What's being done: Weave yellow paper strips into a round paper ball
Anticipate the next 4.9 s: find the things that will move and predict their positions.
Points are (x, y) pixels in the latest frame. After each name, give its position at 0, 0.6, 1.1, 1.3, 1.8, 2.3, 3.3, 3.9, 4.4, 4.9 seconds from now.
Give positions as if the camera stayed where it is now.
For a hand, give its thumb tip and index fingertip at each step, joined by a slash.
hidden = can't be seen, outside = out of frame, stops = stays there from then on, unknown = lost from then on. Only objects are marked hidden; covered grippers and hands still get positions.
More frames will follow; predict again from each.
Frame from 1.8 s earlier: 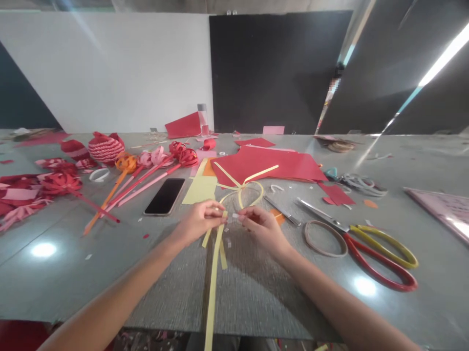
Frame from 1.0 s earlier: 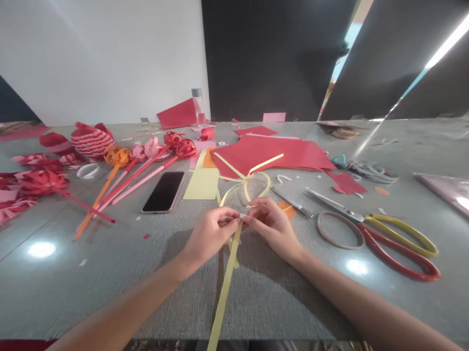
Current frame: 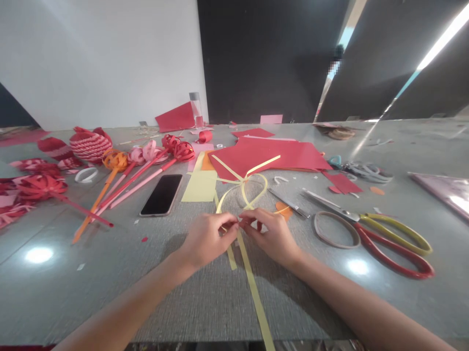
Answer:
yellow paper strip: (253, 285) (251, 286) (199, 260) (211, 251) (208, 241) stops
yellow paper strip: (231, 255) (231, 255) (231, 255) (231, 255) (232, 219) (213, 221) (235, 258) (249, 236) (249, 238) (250, 266)
left hand: (238, 226)/(239, 229) (236, 228)/(239, 233) (203, 204)/(207, 205) (201, 199)/(206, 199) (234, 212)/(242, 231) (225, 210)/(225, 212) (247, 247)/(250, 260) (249, 246)/(254, 259) (247, 249)/(248, 263) (247, 248)/(247, 259)
right hand: (244, 225)/(238, 220) (242, 227)/(240, 231) (233, 269)/(224, 235) (230, 266)/(220, 244) (239, 249)/(237, 234) (230, 254)/(223, 247) (254, 243)/(254, 224) (253, 243)/(250, 229) (253, 244)/(251, 243) (256, 244)/(250, 244)

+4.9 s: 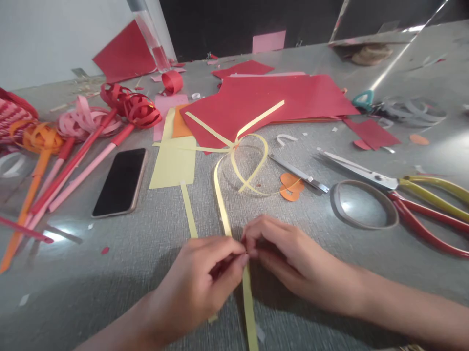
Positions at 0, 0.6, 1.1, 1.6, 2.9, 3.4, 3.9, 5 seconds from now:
yellow paper strip: (249, 312) (297, 306) (246, 246) (290, 253) (320, 312) (322, 314) (315, 306) (290, 261)
left hand: (243, 259)/(243, 271) (237, 245)/(242, 251) (236, 245)/(241, 247) (238, 250)/(242, 258) (240, 250)/(242, 257) (240, 254)/(242, 262) (240, 253)/(241, 266) (240, 258)/(236, 277)
right hand: (255, 252)/(246, 256) (249, 241)/(249, 243) (248, 245)/(243, 252) (255, 247)/(247, 255) (253, 249)/(245, 258) (253, 251)/(248, 262) (252, 249)/(250, 268) (248, 268)/(245, 270)

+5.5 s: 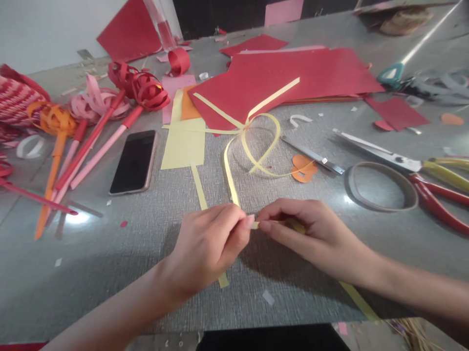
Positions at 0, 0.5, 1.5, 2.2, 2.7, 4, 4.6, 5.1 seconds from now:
yellow paper strip: (300, 228) (298, 228) (315, 274) (317, 271) (321, 272) (319, 264) (318, 262) (316, 277)
left hand: (248, 220)/(242, 234) (249, 229)/(252, 233) (250, 234)/(249, 245) (248, 235)/(247, 248) (236, 228)/(234, 242) (235, 223)/(258, 225) (241, 214)/(247, 216) (242, 233)/(244, 240)
right hand: (262, 224)/(258, 232) (261, 224)/(259, 234) (262, 232)/(257, 246) (262, 235)/(257, 246) (259, 229)/(258, 242) (264, 217)/(265, 230) (264, 214)/(265, 221) (265, 211)/(258, 252)

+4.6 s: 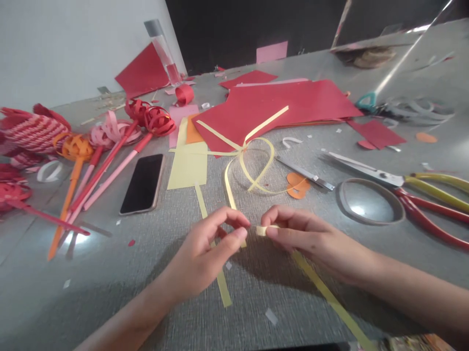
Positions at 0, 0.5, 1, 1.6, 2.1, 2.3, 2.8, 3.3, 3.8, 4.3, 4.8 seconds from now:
woven yellow paper strip ball frame: (242, 150) (242, 150) (242, 150) (241, 148) (245, 150) (246, 156) (246, 187) (251, 203) (256, 207) stops
yellow paper strip: (312, 275) (311, 288) (314, 303) (356, 322) (334, 202) (301, 194) (295, 226) (332, 249) (325, 244) (277, 169) (276, 169)
left hand: (242, 231)/(249, 233) (244, 249)/(246, 256) (239, 269)/(250, 271) (228, 160)/(223, 168) (247, 153)/(234, 153) (253, 159)/(239, 160) (246, 184)/(241, 200) (251, 204)/(245, 221) (256, 208)/(254, 220) (257, 210)/(242, 234) (260, 210)/(245, 235)
right hand: (262, 230)/(264, 237) (263, 228)/(259, 266) (266, 279)/(269, 284) (288, 280)/(283, 274) (276, 156)/(278, 158) (251, 151)/(252, 150) (252, 199)/(251, 201) (263, 212)/(264, 218) (264, 213)/(269, 218) stops

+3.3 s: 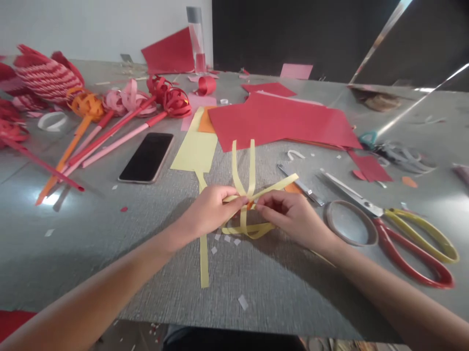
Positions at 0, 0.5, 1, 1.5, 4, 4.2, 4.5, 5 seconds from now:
woven yellow paper strip ball frame: (248, 199) (252, 203) (254, 204) (254, 204) hidden outside outside (163, 148)
yellow paper strip: (204, 242) (204, 242) (204, 242) (204, 242) (210, 234) (194, 188) (211, 197) (250, 190)
yellow paper strip: (311, 252) (306, 247) (280, 172) (280, 172) hidden hidden hidden hidden
left hand: (248, 198)/(238, 214) (253, 203)/(247, 215) (254, 204)/(235, 222) (256, 204)/(237, 224) unknown
right hand: (257, 208)/(257, 214) (258, 210)/(261, 215) (258, 211)/(261, 217) (258, 210)/(260, 217) (164, 220)/(161, 227) (172, 225)/(158, 217) (166, 231)/(170, 228) (203, 208)/(197, 207)

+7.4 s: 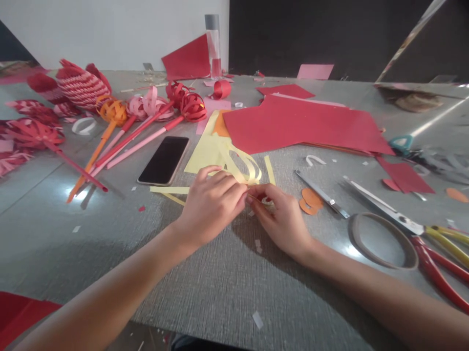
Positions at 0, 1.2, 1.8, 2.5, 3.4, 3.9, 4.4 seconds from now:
yellow paper strip: (271, 176) (264, 178) (266, 175) (265, 176) (265, 176) (260, 180) (300, 181)
left hand: (245, 193)/(248, 198) (247, 191)/(247, 195) (246, 189)/(247, 192) (244, 192)/(246, 195) (235, 186)/(237, 191) (239, 188)/(241, 186) (238, 186)/(243, 189)
right hand: (252, 198)/(248, 201) (253, 198)/(248, 200) (253, 194)/(249, 196) (252, 196)/(248, 200) (253, 195)/(251, 198) (261, 194)/(253, 191) (258, 191)/(261, 183)

